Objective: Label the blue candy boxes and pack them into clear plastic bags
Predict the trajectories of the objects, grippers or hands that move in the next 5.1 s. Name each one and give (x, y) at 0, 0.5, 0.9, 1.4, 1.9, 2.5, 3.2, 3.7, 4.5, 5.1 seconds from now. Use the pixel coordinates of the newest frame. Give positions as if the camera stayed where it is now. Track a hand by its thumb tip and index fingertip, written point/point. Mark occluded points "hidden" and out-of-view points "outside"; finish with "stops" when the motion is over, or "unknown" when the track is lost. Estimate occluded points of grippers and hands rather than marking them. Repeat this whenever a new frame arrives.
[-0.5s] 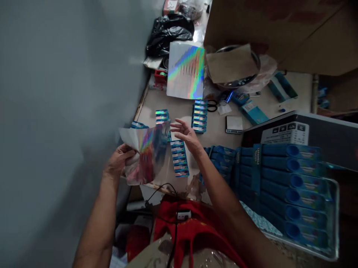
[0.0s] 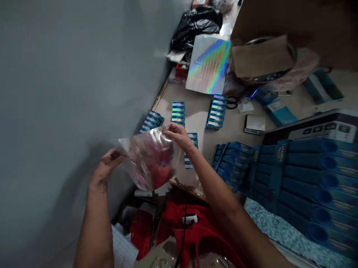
holographic sticker sheet: (150, 158) (173, 167) (170, 176) (170, 174) (171, 171) (182, 172) (185, 179) (185, 177) (171, 170) (177, 172)
left hand: (126, 154)/(119, 152) (167, 146)/(163, 152) (169, 156)/(164, 159) (175, 163)/(174, 158) (180, 163)/(180, 161) (181, 161)/(180, 159) (173, 157)/(172, 158) (171, 156)/(169, 157) (152, 176)/(147, 176) (176, 154)/(174, 156)
right hand: (161, 132)/(165, 132) (177, 150)/(175, 144) (176, 164)/(179, 164) (179, 162)/(178, 159) (185, 164)/(185, 165) (193, 160)/(193, 161) (191, 156)/(192, 150) (188, 159)/(190, 149) (182, 165)/(183, 155) (190, 160)/(192, 156)

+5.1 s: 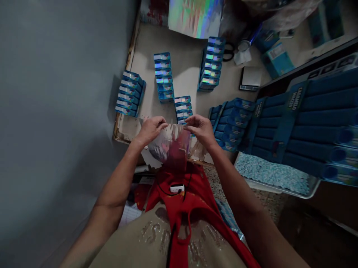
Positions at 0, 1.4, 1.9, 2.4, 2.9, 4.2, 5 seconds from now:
holographic sticker sheet: (171, 144) (170, 142) (172, 144) (171, 145) (170, 144) (166, 137) (160, 137)
left hand: (166, 125)/(165, 128) (172, 129)/(172, 130) (170, 130)/(167, 132) (167, 130)/(167, 130) (165, 126)/(164, 126) (163, 109)/(158, 113) (141, 113)/(138, 120)
right hand: (185, 128)/(186, 123) (181, 129)/(179, 130) (177, 128)/(173, 130) (174, 128)/(171, 132) (171, 126)/(169, 129) (173, 113)/(171, 113) (144, 132)/(142, 123)

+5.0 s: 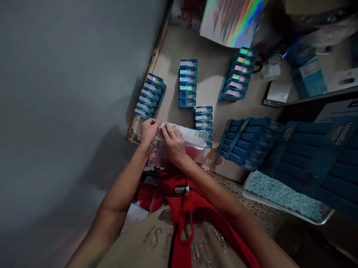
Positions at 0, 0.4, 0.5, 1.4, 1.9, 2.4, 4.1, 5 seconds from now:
holographic sticker sheet: (180, 145) (176, 141) (171, 146) (175, 140) (175, 140) (175, 140) (170, 145) (174, 164)
holographic label strip: hidden hidden (166, 126) (182, 96) (185, 96) stops
left hand: (163, 118)/(159, 125) (159, 117)/(155, 124) (160, 116)/(157, 120) (175, 92)/(176, 97) (178, 93)/(176, 97) (185, 105)/(183, 107) (160, 125)/(155, 127) (166, 143)/(166, 135)
right hand: (164, 137)/(161, 128) (162, 144)/(162, 146) (167, 134)/(170, 137) (187, 94)/(189, 97) (189, 95)/(196, 94) (188, 86)/(195, 96) (175, 153)/(174, 149) (170, 143)/(169, 139)

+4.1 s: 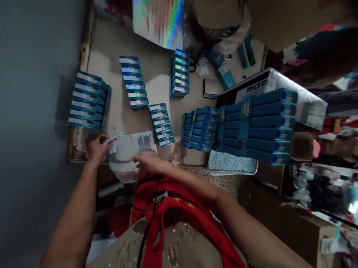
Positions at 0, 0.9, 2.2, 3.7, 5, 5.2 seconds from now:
holographic sticker sheet: (131, 155) (138, 166) (136, 158) (121, 153) stops
stack of blue candy boxes: (162, 124) (162, 124) (162, 124) (164, 80) stops
left hand: (115, 136)/(109, 140) (121, 154)/(119, 145) (111, 141)/(110, 148) (162, 107)/(144, 92) unknown
right hand: (140, 162)/(138, 158) (126, 153)/(124, 148) (114, 157)/(113, 147) (190, 167)/(193, 171) (210, 157)/(211, 160) (203, 152)/(204, 153)

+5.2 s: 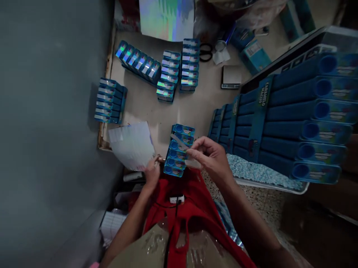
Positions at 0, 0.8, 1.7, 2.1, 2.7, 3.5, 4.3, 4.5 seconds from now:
holographic sticker sheet: (132, 146) (132, 146) (132, 146) (132, 146) (132, 146) hidden (125, 155) (128, 148)
holographic label strip: (180, 141) (181, 131) (187, 130) (187, 132) (187, 132) (187, 132) (187, 132) hidden
holographic label strip: (192, 164) (184, 146) (187, 141) (177, 138) (182, 140) hidden hidden hidden
right hand: (186, 151)/(193, 153) (185, 130)/(189, 135) (191, 119)/(200, 130) (181, 135)/(195, 134) (187, 137)/(199, 137) (143, 153)/(146, 151) (116, 136)/(120, 141) (120, 124)/(125, 129)

